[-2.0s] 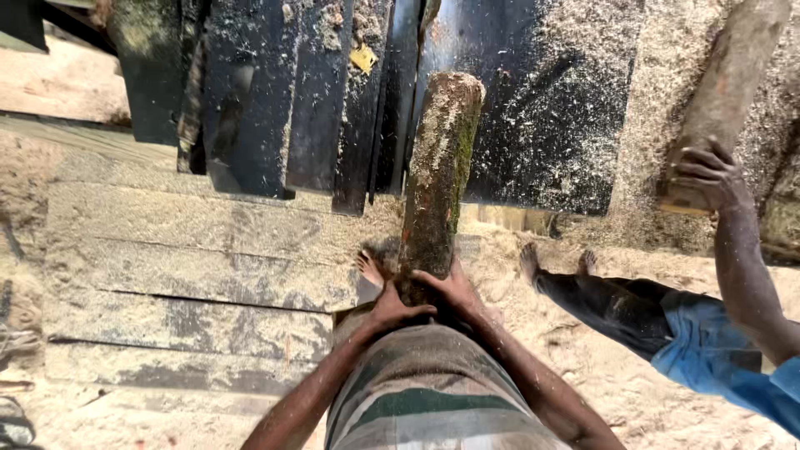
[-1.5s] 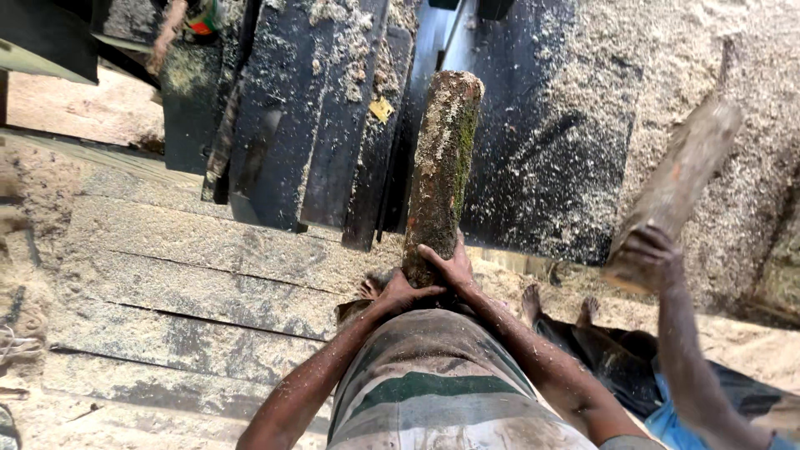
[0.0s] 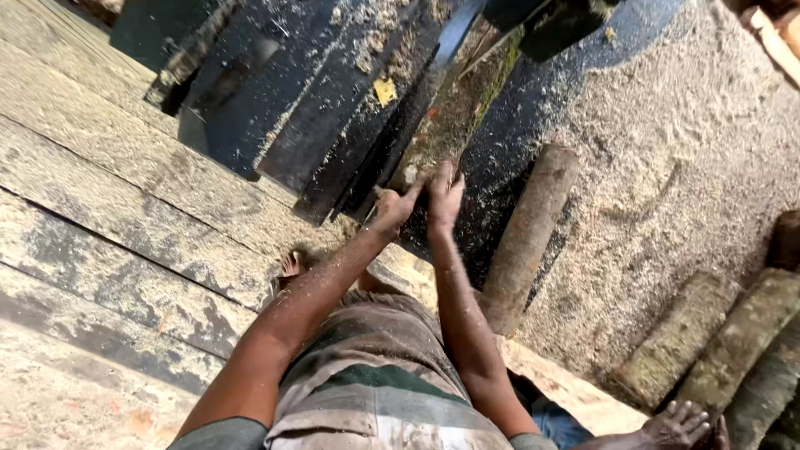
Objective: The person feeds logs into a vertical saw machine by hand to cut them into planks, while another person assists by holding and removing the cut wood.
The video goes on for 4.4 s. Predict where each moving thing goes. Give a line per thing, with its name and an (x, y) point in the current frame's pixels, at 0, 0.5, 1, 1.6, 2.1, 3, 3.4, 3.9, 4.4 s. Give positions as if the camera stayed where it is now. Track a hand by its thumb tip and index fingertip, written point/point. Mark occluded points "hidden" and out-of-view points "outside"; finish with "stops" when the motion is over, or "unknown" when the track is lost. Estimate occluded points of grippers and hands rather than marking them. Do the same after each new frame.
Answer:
mossy dark log: (456, 110) (459, 114) (468, 97) (470, 74) (460, 132) (439, 251) (385, 267) (401, 201) (432, 150)
left hand: (423, 180)/(397, 192) (428, 176)/(436, 187) (445, 149)/(445, 168) (389, 225)/(387, 236) (311, 265)/(316, 266) (376, 344)/(369, 318) (323, 374)/(318, 321) (349, 308)/(329, 248) (387, 240)/(361, 189)
right hand: (447, 161)/(470, 173) (453, 168)/(471, 158) (472, 146)/(485, 134) (504, 70)/(512, 67) (400, 191)/(428, 161) (379, 314)/(430, 305) (338, 329)/(390, 312) (363, 251)/(408, 244) (400, 187)/(439, 186)

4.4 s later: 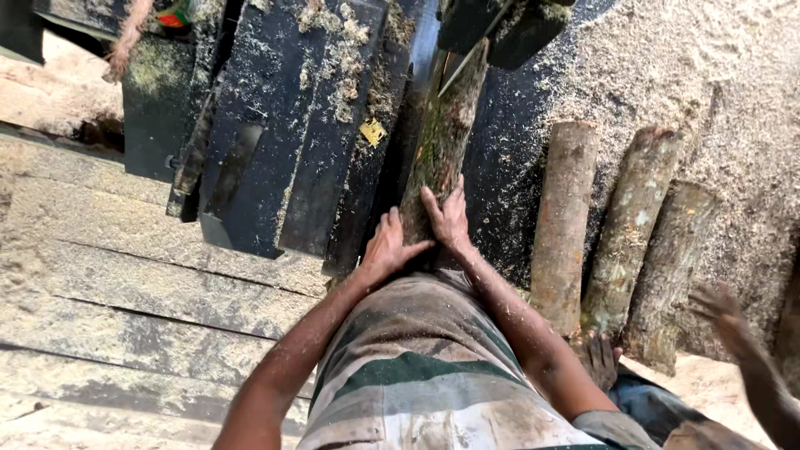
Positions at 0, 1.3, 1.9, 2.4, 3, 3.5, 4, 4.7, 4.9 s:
mossy dark log: (444, 144) (451, 86) (464, 120) (477, 155) (422, 217) (420, 142) (421, 121) (410, 70) (416, 62)
smooth tan log: (564, 225) (564, 225) (564, 225) (564, 225) (564, 225) (564, 225) (564, 225) (564, 225) (554, 211)
long narrow dark strip: hidden hidden (387, 178) (259, 170) stops
left hand: (430, 247)/(390, 205) (420, 203)/(401, 171) (365, 270)/(374, 275) (290, 267)/(272, 263) (386, 334)/(377, 292) (369, 267)/(375, 233) (382, 237)/(388, 209) (394, 149)/(386, 112) (391, 119)/(383, 81)
right hand: (424, 192)/(465, 175) (473, 79)/(493, 77) (395, 174)/(403, 169) (403, 186)/(424, 165) (387, 240)/(448, 225) (384, 181)/(440, 166) (415, 195)/(434, 186) (450, 140)/(459, 124) (540, 203)/(579, 183)

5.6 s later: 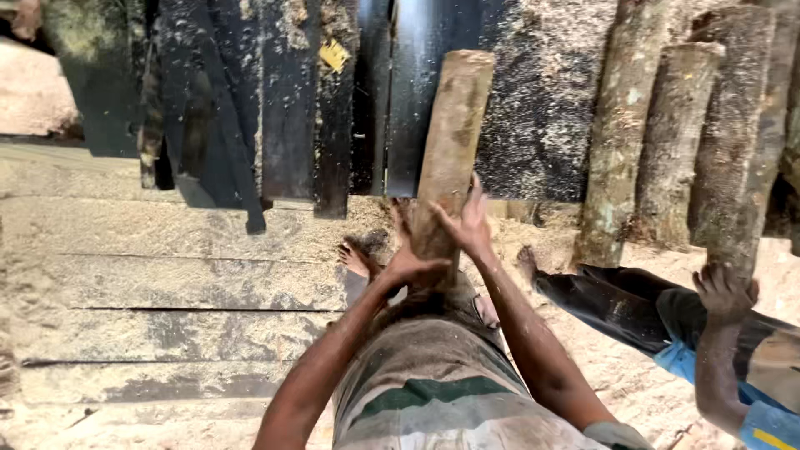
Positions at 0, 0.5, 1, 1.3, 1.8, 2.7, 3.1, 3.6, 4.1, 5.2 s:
smooth tan log: (449, 162) (415, 159) (405, 95) (405, 78) (398, 32) (392, 5) outside outside hidden (400, 164)
left hand: (446, 260)/(413, 230) (423, 276)/(393, 245) (414, 215)/(377, 188) (417, 196)/(372, 173) (414, 132)/(366, 112) (414, 83)/(374, 92) (400, 49)/(362, 64) (368, 160)/(356, 154) (373, 188)/(365, 183) (405, 272)/(385, 243)
right hand: (431, 211)/(482, 180) (398, 246)/(433, 218) (388, 181)/(424, 167) (387, 157)/(422, 141) (383, 88)/(417, 74) (418, 61)/(422, 58) (409, 27)/(417, 24) outside (427, 118)/(455, 79) (391, 235)/(435, 202)

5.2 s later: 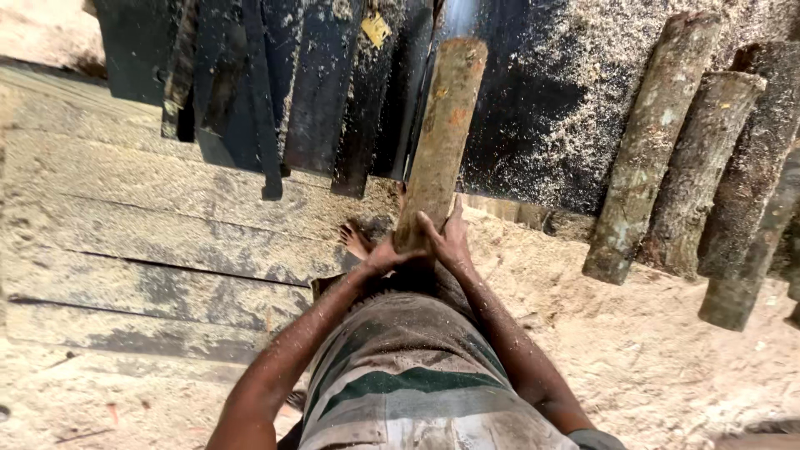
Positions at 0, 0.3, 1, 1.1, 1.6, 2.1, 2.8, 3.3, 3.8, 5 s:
smooth tan log: (441, 144) (418, 112) (406, 23) (408, 12) outside outside outside outside (412, 115) (355, 27)
left hand: (428, 254)/(404, 225) (415, 230)/(377, 182) (406, 152)/(370, 96) (409, 138)/(371, 83) (392, 119)/(373, 79) (381, 79)/(372, 41) (361, 138)/(341, 122) (337, 199)/(327, 182) (347, 249)/(336, 217) (333, 135)/(329, 102)
right hand: (420, 215)/(466, 189) (400, 172)/(441, 144) (393, 85)/(435, 63) (397, 70)/(438, 49) (422, 73)/(438, 64) (422, 29)/(438, 25) outside (451, 86)/(464, 70) (388, 149)/(444, 125) (368, 106)/(378, 100)

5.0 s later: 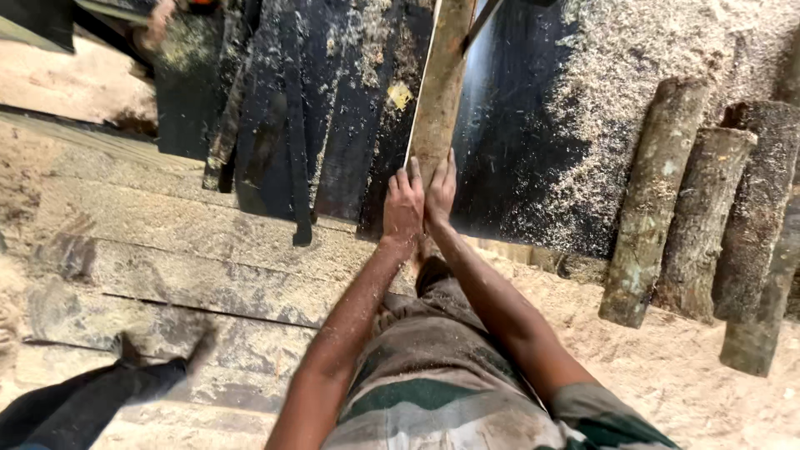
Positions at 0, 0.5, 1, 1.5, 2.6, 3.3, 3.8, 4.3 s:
smooth tan log: (440, 87) (439, 54) (475, 34) hidden hidden hidden hidden hidden
slender lichen-spotted log: (654, 200) (654, 200) (654, 200) (654, 200) (617, 174) (537, 200) (519, 225) (462, 199)
left hand: (410, 187)/(409, 158) (419, 124)/(413, 85) (425, 196)/(419, 171) (397, 327)/(391, 310) (579, 313)/(524, 266) (487, 319)/(477, 292) (479, 367)/(454, 324) (447, 349)/(430, 320)
right hand: (445, 158)/(453, 148) (465, 115)/(460, 103) (511, 255)/(521, 230) (645, 320)/(604, 320) (612, 303)/(605, 299) (497, 291)/(527, 277) (463, 334)/(487, 298) (424, 319)/(458, 289)

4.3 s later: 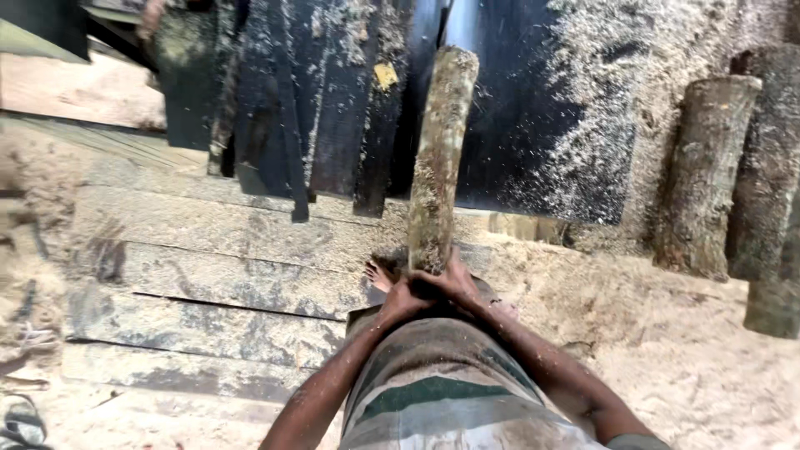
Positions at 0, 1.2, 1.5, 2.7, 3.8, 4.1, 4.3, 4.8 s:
slender lichen-spotted log: (440, 162) (420, 40) (425, 30) outside (418, 209) (402, 176) (397, 148) (412, 78)
left hand: (440, 303)/(424, 281) (431, 147)/(393, 129) (436, 104)/(397, 95) (354, 248)/(352, 250) (409, 334)/(394, 293) (403, 298)/(381, 267) (402, 275)/(368, 236) (413, 186)/(371, 144)
right hand: (415, 277)/(448, 249) (405, 104)/(427, 84) (421, 69)/(434, 69) (482, 87)/(492, 70) (397, 280)/(437, 248) (387, 244)/(425, 217) (380, 219)/(419, 194) (389, 131)/(429, 108)

